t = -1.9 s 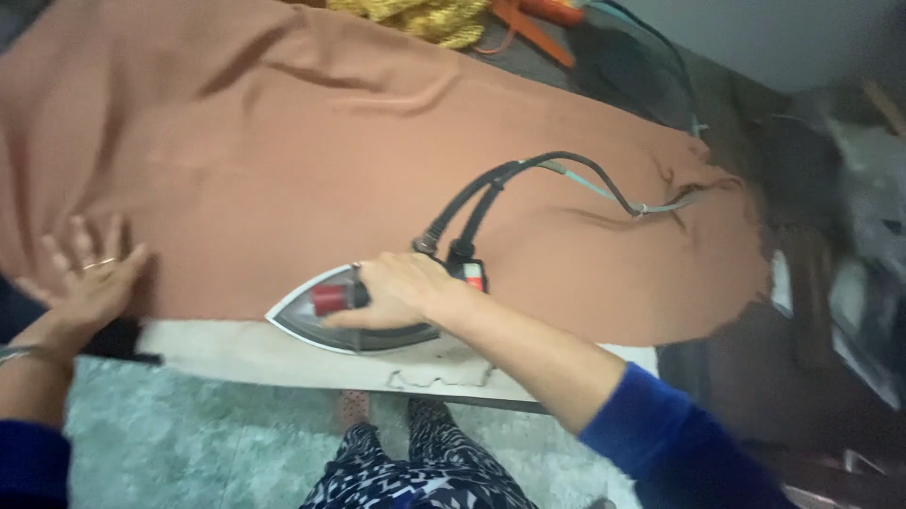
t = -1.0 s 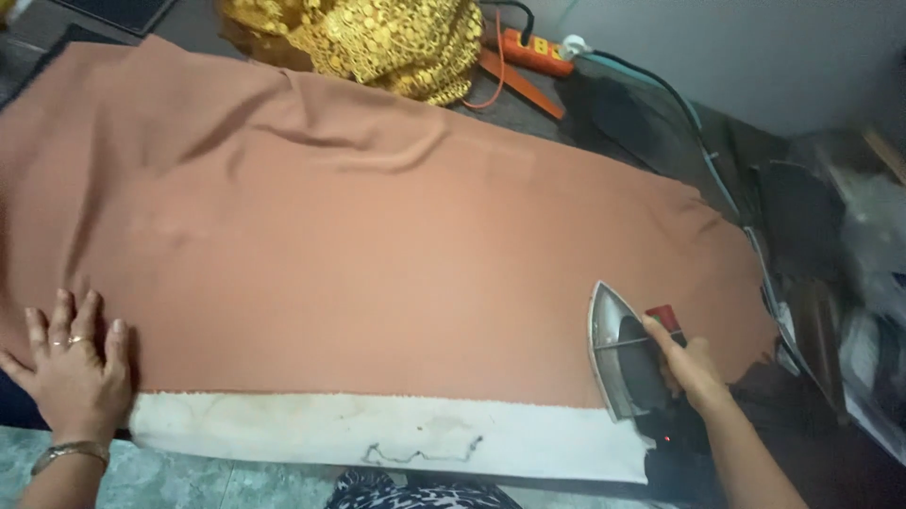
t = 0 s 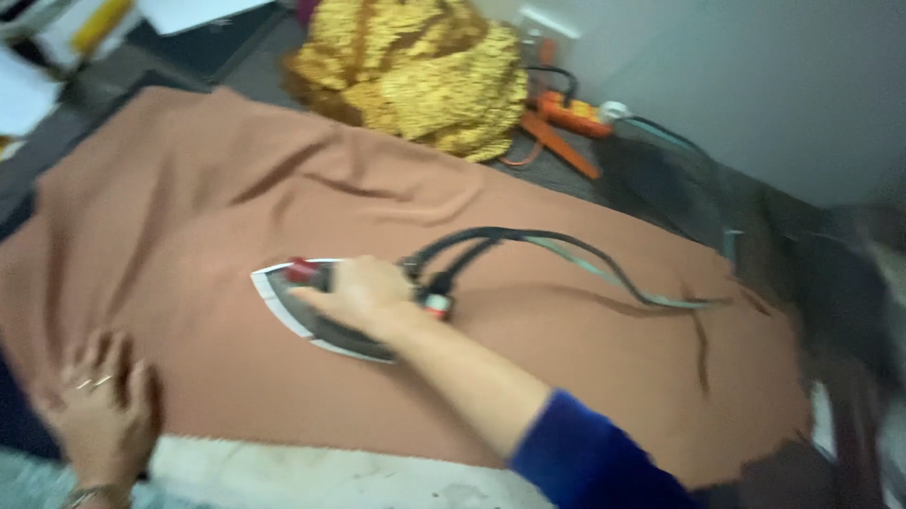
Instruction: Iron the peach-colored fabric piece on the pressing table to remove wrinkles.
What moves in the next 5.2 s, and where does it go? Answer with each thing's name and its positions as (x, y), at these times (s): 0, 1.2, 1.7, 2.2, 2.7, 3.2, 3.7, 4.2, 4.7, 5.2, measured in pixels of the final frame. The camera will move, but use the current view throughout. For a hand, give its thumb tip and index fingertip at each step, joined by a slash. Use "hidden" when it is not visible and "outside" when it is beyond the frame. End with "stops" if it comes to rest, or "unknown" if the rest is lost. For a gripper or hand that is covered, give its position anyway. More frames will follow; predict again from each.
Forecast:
steam iron with red knob: (343, 308) (709, 465) (708, 228) (676, 192) (680, 183) stops
peach fabric piece: (375, 304) (375, 304) (375, 304) (375, 304) (375, 304) (458, 304) (463, 292) (464, 286) (508, 283) (578, 368)
right hand: (293, 290)/(344, 292) (725, 413)/(734, 449) (701, 204)/(713, 204) (684, 172)/(687, 169) (622, 321)/(618, 316) (442, 403)/(442, 408) (357, 418)/(362, 402) (503, 386)/(496, 368) (687, 409)/(695, 404) outside

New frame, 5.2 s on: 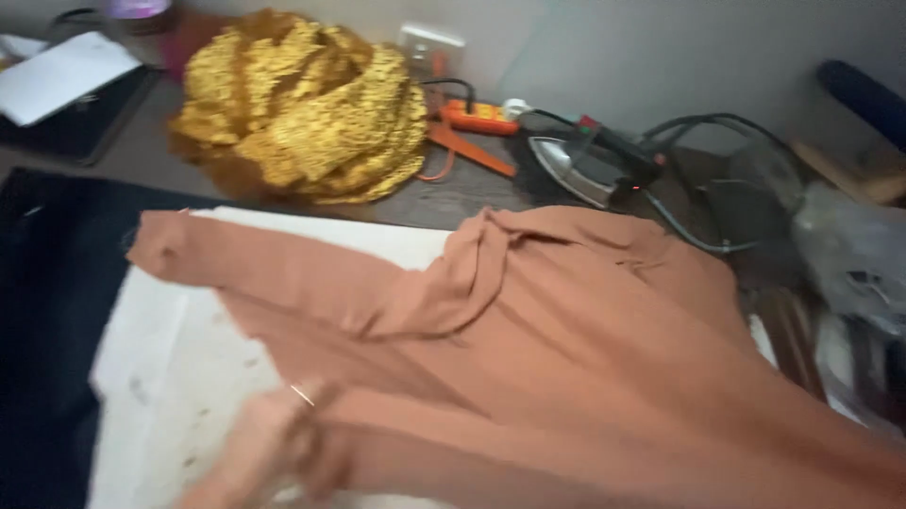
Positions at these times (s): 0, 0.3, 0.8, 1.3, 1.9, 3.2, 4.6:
peach fabric piece: (538, 361) (479, 344) (459, 294) (482, 159) (494, 265) (468, 313) (458, 297)
left hand: (295, 441)/(338, 390) (263, 303)/(260, 238) (268, 159)/(261, 155) (153, 132)/(168, 145) (228, 371)/(244, 354) (256, 216)/(253, 220) (205, 411)/(183, 432)
right hand: (866, 405)/(868, 385) (717, 328)/(703, 299) (674, 263)/(671, 257) (804, 320)/(812, 311) (711, 381)/(707, 377) (543, 228)/(542, 225) (714, 409)/(718, 428)

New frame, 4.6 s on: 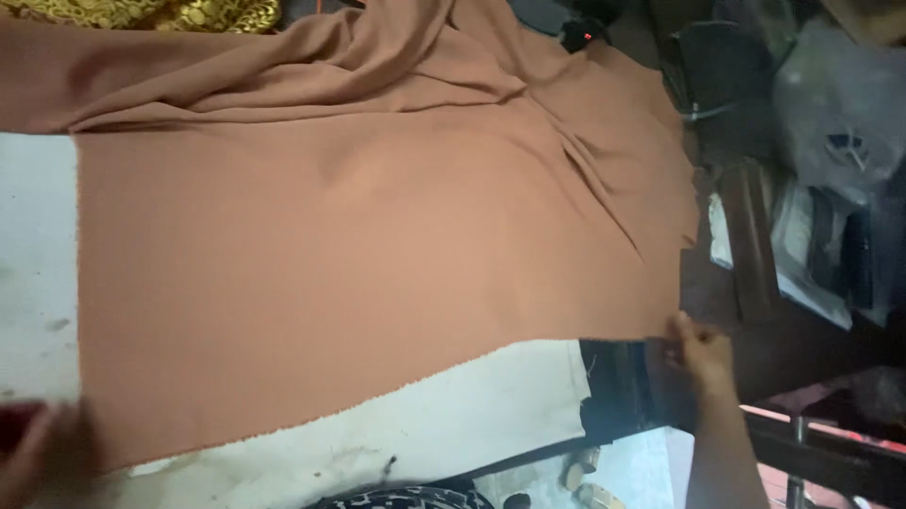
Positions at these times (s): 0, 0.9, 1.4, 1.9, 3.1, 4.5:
steam iron with red knob: (563, 17) (563, 17) (563, 17) (563, 17) (563, 17) (624, 31)
peach fabric piece: (375, 219) (422, 230) (427, 229) (398, 230) (407, 234) (359, 229)
left hand: (78, 386)/(55, 413) (105, 436)/(88, 435) (124, 458)/(107, 461) (245, 239)/(231, 212) (157, 416)/(110, 363) unknown
right hand: (676, 311)/(678, 328) (684, 335)/(688, 345) (663, 342)/(677, 353) (503, 193)/(507, 177) (589, 333)/(604, 306) outside/(661, 20)

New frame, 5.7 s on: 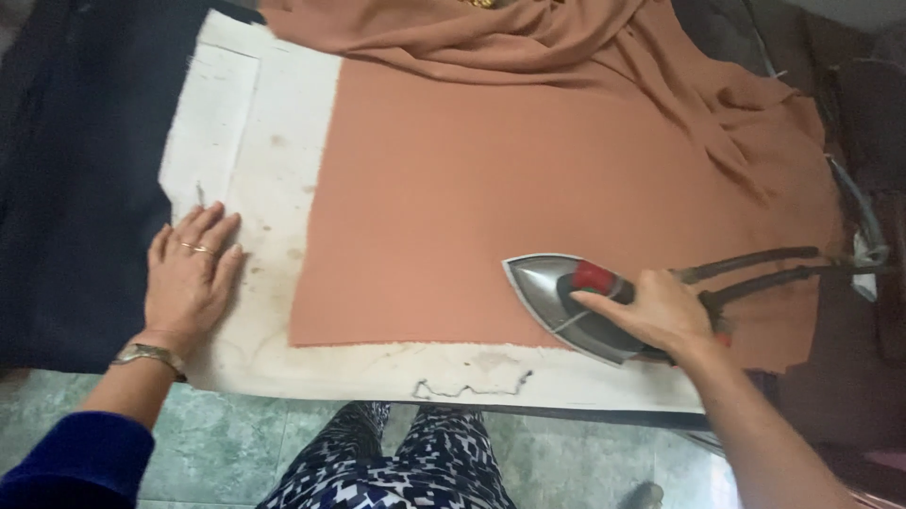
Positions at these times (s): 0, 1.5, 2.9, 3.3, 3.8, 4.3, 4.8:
steam iron with red knob: (595, 308) (446, 306) (356, 266) (392, 152) (483, 224) (675, 280) (649, 276)
left hand: (238, 252)/(234, 219) (206, 231)/(224, 221) (203, 237)/(222, 230) (202, 238)/(218, 233) (199, 238)/(213, 235) (199, 244)/(210, 231) (204, 246)/(210, 232)
right hand: (573, 294)/(645, 318) (420, 325)/(468, 310) (327, 271)/(382, 252) (365, 120)/(420, 137) (461, 207)/(520, 222) (672, 250)/(707, 284) (647, 256)/(688, 289)

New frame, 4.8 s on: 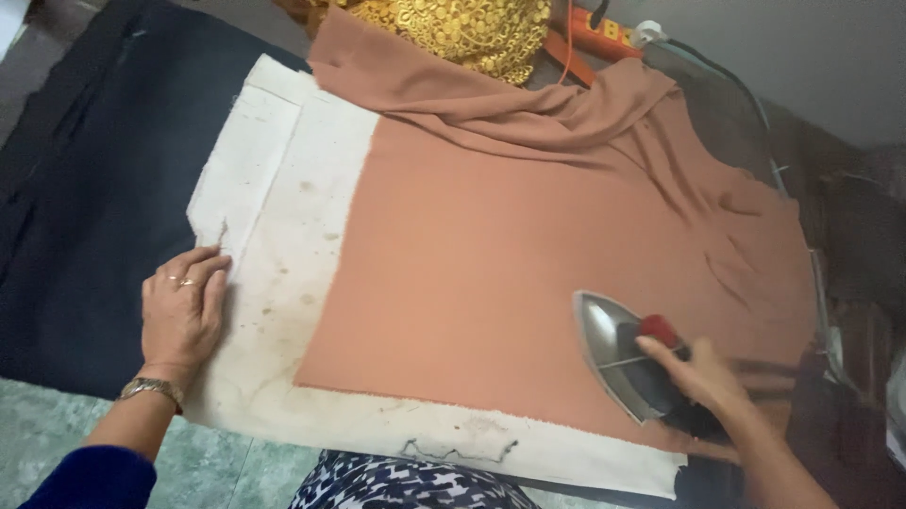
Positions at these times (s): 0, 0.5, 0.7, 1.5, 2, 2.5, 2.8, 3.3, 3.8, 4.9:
steam iron with red knob: (640, 361) (446, 324) (361, 336) (645, 392) (649, 374) (465, 280) (373, 268) (576, 274) (678, 294) (401, 181)
right hand: (640, 341)/(674, 378) (408, 312)/(461, 337) (311, 353)/(375, 348) (639, 407)/(650, 384) (648, 350)/(673, 379) (441, 260)/(488, 281) (336, 255)/(391, 258) (559, 254)/(602, 269) (679, 261)/(714, 293) (361, 139)/(404, 159)

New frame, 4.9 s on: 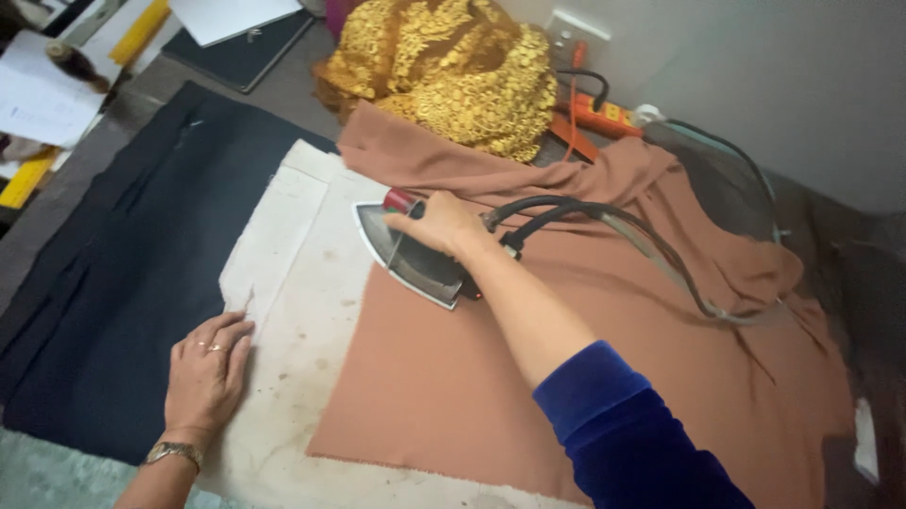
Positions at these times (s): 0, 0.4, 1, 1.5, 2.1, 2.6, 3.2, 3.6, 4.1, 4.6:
steam iron with red knob: (418, 252) (445, 343) (653, 398) (800, 407) (779, 212) (711, 189) stops
peach fabric piece: (566, 318) (566, 318) (566, 318) (566, 318) (577, 295) (559, 307) (592, 331) (592, 331) (592, 331) (595, 338)
left hand: (246, 343)/(251, 327) (239, 329)/(246, 315) (337, 346)/(332, 323) (572, 273)/(597, 238) (573, 261)/(571, 260) (511, 289)/(505, 290) (445, 306)/(448, 271) (324, 354)/(302, 354) (358, 347)/(326, 343) (341, 398)/(321, 412)
right hand: (382, 218)/(421, 232) (411, 336)/(457, 337) (646, 367)/(678, 397) (811, 368)/(823, 391) (793, 183)/(796, 197) (718, 164)/(729, 165) (757, 309)/(756, 313) (763, 444)/(770, 458) (747, 447)/(771, 444) (770, 484)/(780, 484)

